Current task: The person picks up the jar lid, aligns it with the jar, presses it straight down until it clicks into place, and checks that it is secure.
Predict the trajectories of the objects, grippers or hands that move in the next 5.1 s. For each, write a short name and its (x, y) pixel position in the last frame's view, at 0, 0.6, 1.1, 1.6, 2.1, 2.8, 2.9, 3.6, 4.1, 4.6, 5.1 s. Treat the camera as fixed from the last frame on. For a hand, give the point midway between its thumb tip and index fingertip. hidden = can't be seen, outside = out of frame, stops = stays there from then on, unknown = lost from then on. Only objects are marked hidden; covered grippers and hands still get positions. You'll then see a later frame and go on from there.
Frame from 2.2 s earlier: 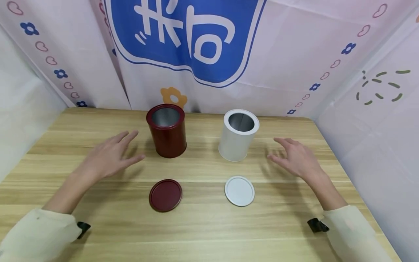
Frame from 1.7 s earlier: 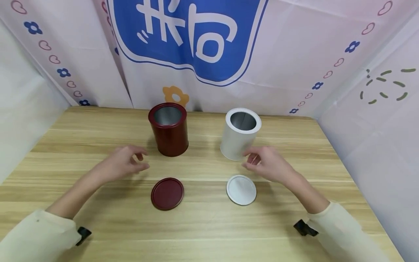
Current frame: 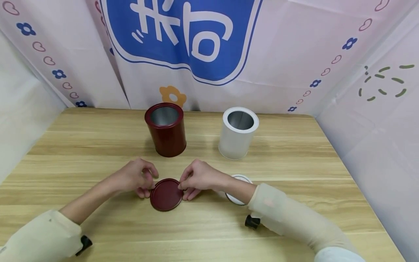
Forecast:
dark red round lid: (166, 194) (165, 192) (166, 190) (168, 185) (169, 176) (166, 156) (165, 152) (165, 121) (163, 114) stops
left hand: (150, 182) (151, 184) (153, 183) (154, 178) (155, 168) (149, 148) (149, 143) (148, 114) (147, 107) stops
right hand: (174, 188) (172, 186) (172, 183) (175, 178) (177, 168) (175, 148) (175, 144) (173, 116) (171, 108) stops

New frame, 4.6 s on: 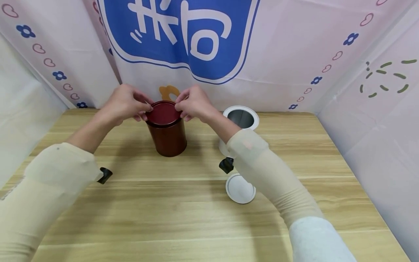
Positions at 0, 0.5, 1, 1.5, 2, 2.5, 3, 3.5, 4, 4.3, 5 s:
left hand: (148, 107) (148, 108) (148, 110) (150, 111) (152, 117) (152, 117) (153, 117) (160, 114) (190, 131) (205, 149) (218, 165)
right hand: (171, 107) (170, 108) (169, 109) (170, 108) (167, 115) (167, 115) (167, 116) (170, 117) (191, 133) (208, 151) (239, 166)

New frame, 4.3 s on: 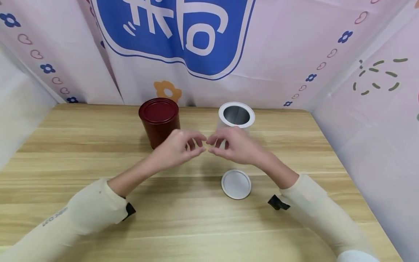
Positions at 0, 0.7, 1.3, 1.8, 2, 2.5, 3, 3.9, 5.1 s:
white round lid: (236, 184) (236, 184) (236, 184) (236, 184) (236, 183) (236, 179) (237, 171) (243, 151) (238, 114)
left hand: (200, 146) (214, 163) (218, 170) (218, 170) (218, 169) (218, 165) (218, 160) (226, 143) (222, 107)
right hand: (203, 148) (235, 163) (243, 172) (242, 174) (241, 174) (243, 171) (243, 164) (248, 146) (243, 109)

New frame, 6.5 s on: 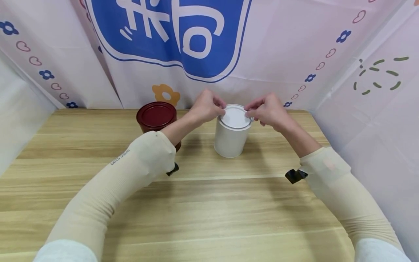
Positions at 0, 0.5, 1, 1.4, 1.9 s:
left hand: (219, 111) (225, 114) (225, 120) stops
right hand: (239, 113) (237, 119) stops

